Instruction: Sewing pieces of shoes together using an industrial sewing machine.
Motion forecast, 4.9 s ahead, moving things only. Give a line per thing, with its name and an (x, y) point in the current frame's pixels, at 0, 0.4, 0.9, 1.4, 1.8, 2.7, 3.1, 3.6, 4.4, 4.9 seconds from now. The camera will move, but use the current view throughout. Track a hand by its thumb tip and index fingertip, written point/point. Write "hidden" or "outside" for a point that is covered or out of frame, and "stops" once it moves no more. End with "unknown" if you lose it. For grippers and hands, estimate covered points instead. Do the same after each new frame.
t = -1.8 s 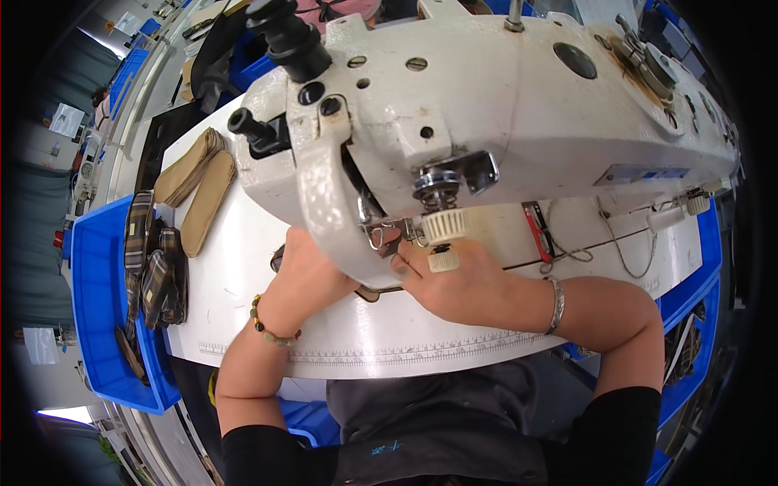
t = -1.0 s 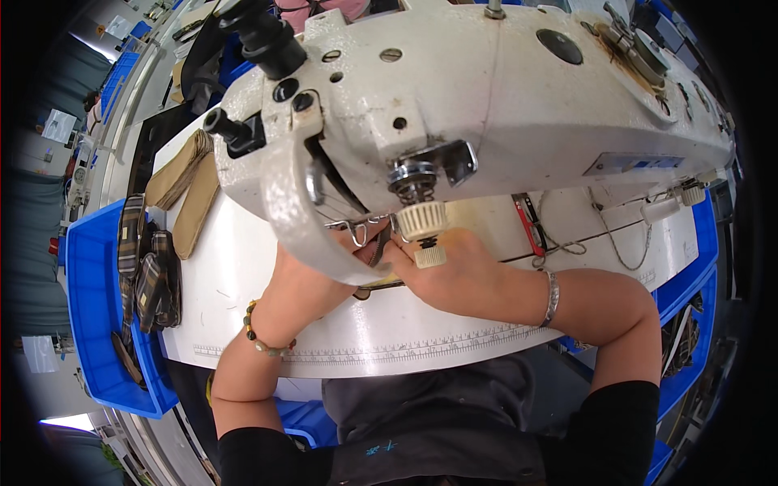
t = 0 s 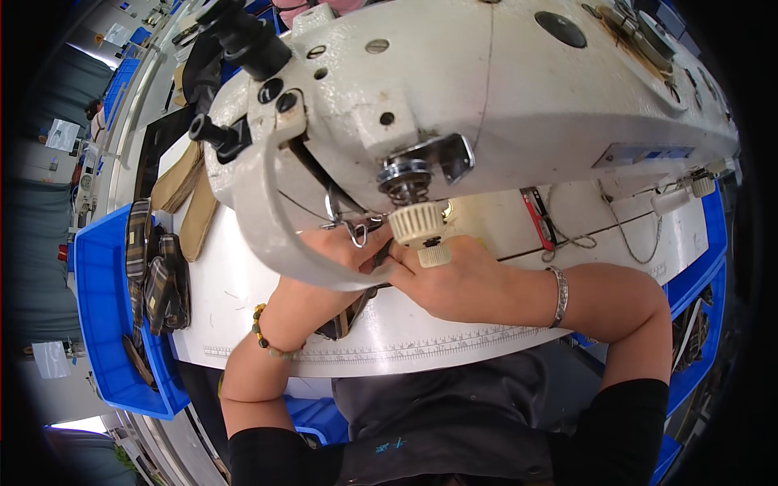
plaid shoe upper with tan sole attached: (355, 301) (360, 304) (370, 303) (380, 302) (387, 294) (387, 285) (386, 276) (374, 242) (380, 240) (387, 234)
left hand: (369, 257)/(382, 241) (368, 256)/(377, 244) (367, 254)/(373, 234) (372, 272)/(392, 249) (380, 258)/(392, 248) (383, 280)/(394, 265) (384, 268)/(397, 256) (390, 298)/(395, 255) (386, 282)/(399, 269) (388, 269)/(396, 258)
right hand: (406, 281)/(409, 276) (411, 277)/(408, 269) (420, 275)/(402, 261) (415, 308)/(414, 289) (419, 302)/(417, 281) (433, 326)/(428, 297) (431, 315)/(423, 288) (423, 296)/(424, 279) (431, 309)/(437, 301) (428, 299)/(434, 291)

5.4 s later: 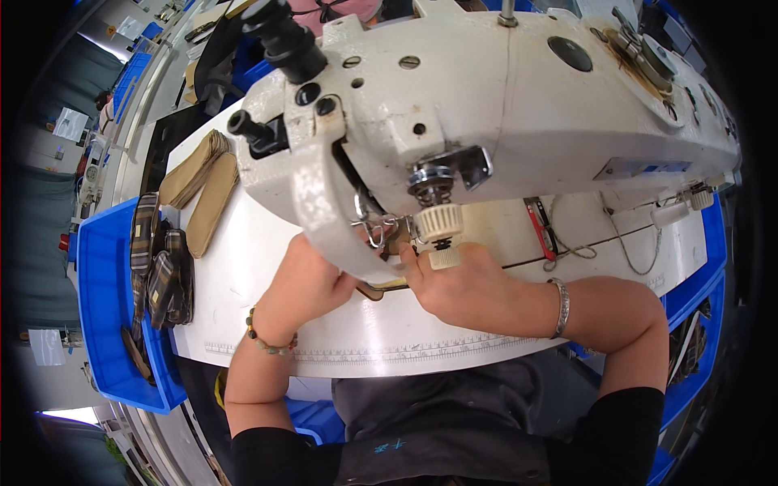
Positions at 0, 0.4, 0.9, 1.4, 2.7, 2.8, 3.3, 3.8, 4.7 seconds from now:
left hand: (370, 256)/(372, 238) (373, 259)/(399, 243) (372, 262)/(399, 244) (368, 238)/(384, 225) (374, 247)/(387, 236) (369, 250)/(386, 238) (364, 241)/(388, 231) (361, 230)/(366, 229) (381, 235)/(380, 225)
right hand: (428, 284)/(434, 281) (425, 288)/(430, 283) (422, 284)/(428, 281) (420, 270)/(425, 263) (425, 260)/(436, 257) (432, 268)/(439, 264) (437, 272)/(444, 270) (431, 277)/(434, 271) (442, 275)/(448, 270)

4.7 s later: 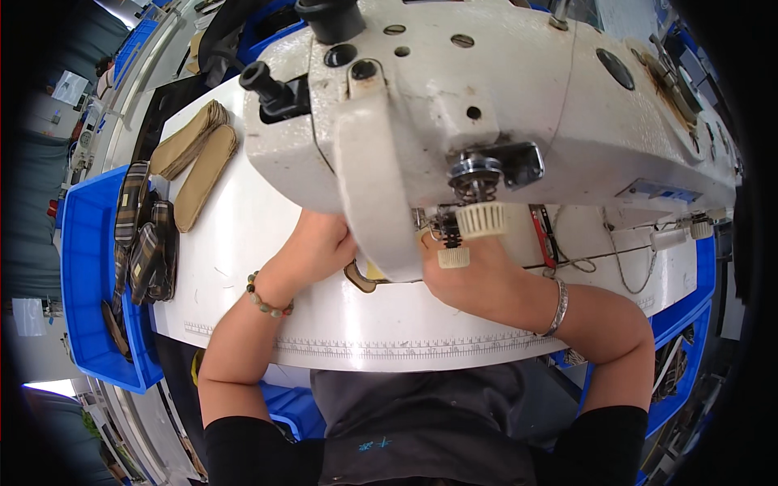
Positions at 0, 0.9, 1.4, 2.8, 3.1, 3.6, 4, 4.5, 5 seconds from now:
left hand: (379, 224)/(378, 214) (380, 231)/(384, 225) (384, 238)/(377, 231) (378, 248)/(384, 229) (375, 238)/(378, 219) (368, 234)/(383, 215) (363, 224)/(368, 220) (366, 246)/(385, 227) (362, 230)/(376, 220)
right hand: (436, 271)/(443, 267) (420, 271)/(425, 266) (416, 262)/(428, 259) (424, 250)/(438, 251) (421, 249)/(431, 246) (416, 250)/(413, 239) (425, 267)/(429, 263) (421, 256)/(411, 241) (429, 274)/(436, 270)

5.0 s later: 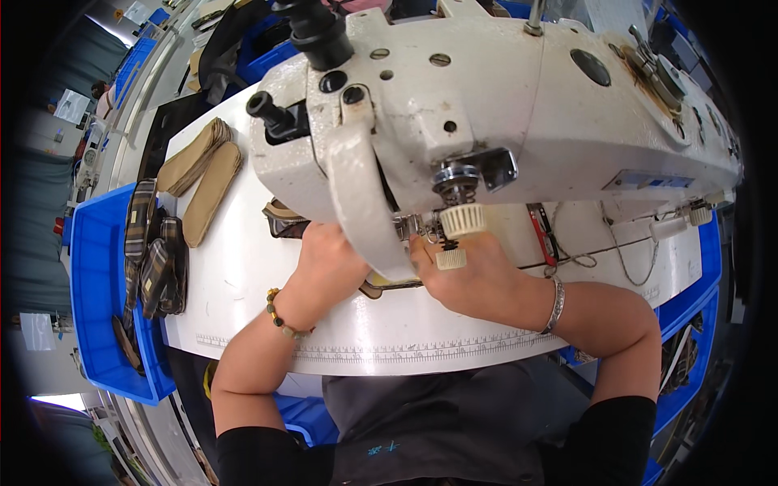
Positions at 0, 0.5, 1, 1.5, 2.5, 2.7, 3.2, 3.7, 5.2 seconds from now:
plaid shoe upper with tan sole attached: (298, 222) (313, 236) (353, 324) (686, 348) hidden hidden hidden hidden hidden
tan oval sole piece: (210, 192) (210, 192) (210, 192) (210, 192) (224, 166) (211, 166) (355, 279) (344, 277) (349, 279)
dark plaid shoe upper: (141, 216) (141, 216) (141, 216) (141, 216) (141, 216) (141, 216) (141, 216) (141, 216) (365, 271)
left hand: (367, 239)/(379, 229) (366, 257)/(374, 232) (407, 354)/(420, 342) (381, 337)/(379, 327) (215, 182)/(208, 185) (208, 182)/(202, 188) (324, 284)/(320, 275) (301, 294)/(284, 268) (314, 358)/(293, 311)
right hand: (434, 279)/(441, 275) (442, 249)/(434, 235) (460, 324)/(456, 297) (683, 376)/(695, 360) (438, 293)/(451, 281) (438, 288)/(448, 280) (367, 308)/(365, 282) (400, 307)/(389, 274) (351, 378)/(346, 353)

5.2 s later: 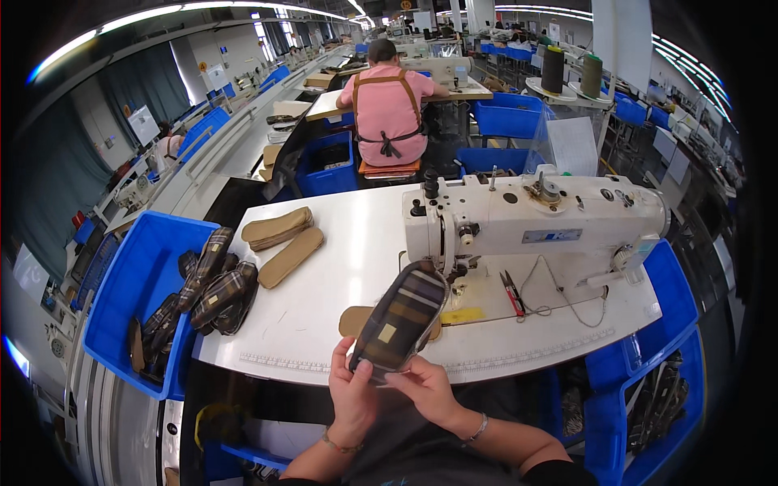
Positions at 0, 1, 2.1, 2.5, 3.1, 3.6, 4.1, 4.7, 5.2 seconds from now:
tan oval sole piece: (362, 321) (362, 321) (362, 321) (362, 321) (362, 321) (362, 321) (362, 321) (362, 321) (353, 295)
dark plaid shoe upper: (400, 321) (426, 404) (425, 424) (426, 412) (433, 412) (428, 411) (426, 409) (387, 424) (373, 327)
left hand: (365, 361)/(349, 336) (404, 403)/(397, 408) (426, 418)/(428, 408) (428, 403)/(430, 394) (428, 408)/(435, 399) (432, 409)/(438, 404) (433, 413)/(439, 406) (385, 391)/(390, 393) (416, 302)/(415, 299)
right hand: (385, 385)/(383, 369) (427, 400)/(424, 382) (427, 401)/(429, 408) (434, 381)/(436, 394) (436, 380)/(435, 393) (433, 388)/(438, 390) (430, 386)/(430, 396) (426, 387)/(431, 365) (414, 364)/(413, 335)

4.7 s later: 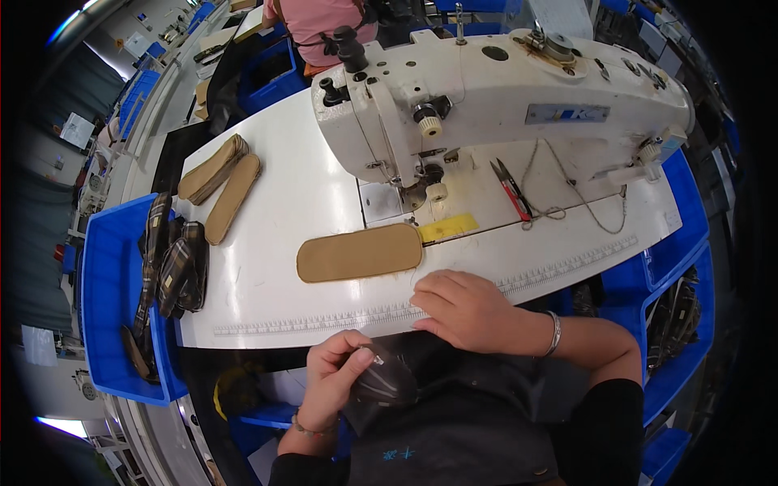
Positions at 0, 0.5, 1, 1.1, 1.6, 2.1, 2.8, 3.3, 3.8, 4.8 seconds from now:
tan oval sole piece: (360, 253) (305, 231) (307, 223) (306, 222) (305, 233) (305, 234) (307, 228) (310, 209) stops
dark plaid shoe upper: (381, 383) (343, 256) (347, 245) (347, 244) (354, 254) (356, 255) (354, 248) (356, 231) (355, 231) (345, 229)
left hand: (367, 349)/(374, 348) (388, 218)/(387, 214) (400, 200)/(388, 208) (401, 197)/(381, 218) (386, 221)/(386, 211) (388, 224)/(382, 212) (383, 211)/(385, 198) (397, 190)/(397, 164) (397, 190)/(395, 164) (389, 222)/(391, 204)
right hand: (418, 331)/(419, 304) (401, 295)/(394, 258) (409, 252)/(402, 242) (409, 244)/(403, 234) (423, 260)/(411, 243) (425, 262)/(413, 243) (423, 251)/(413, 233) (412, 224)/(413, 222) (414, 222)/(411, 218) (421, 231)/(413, 223)

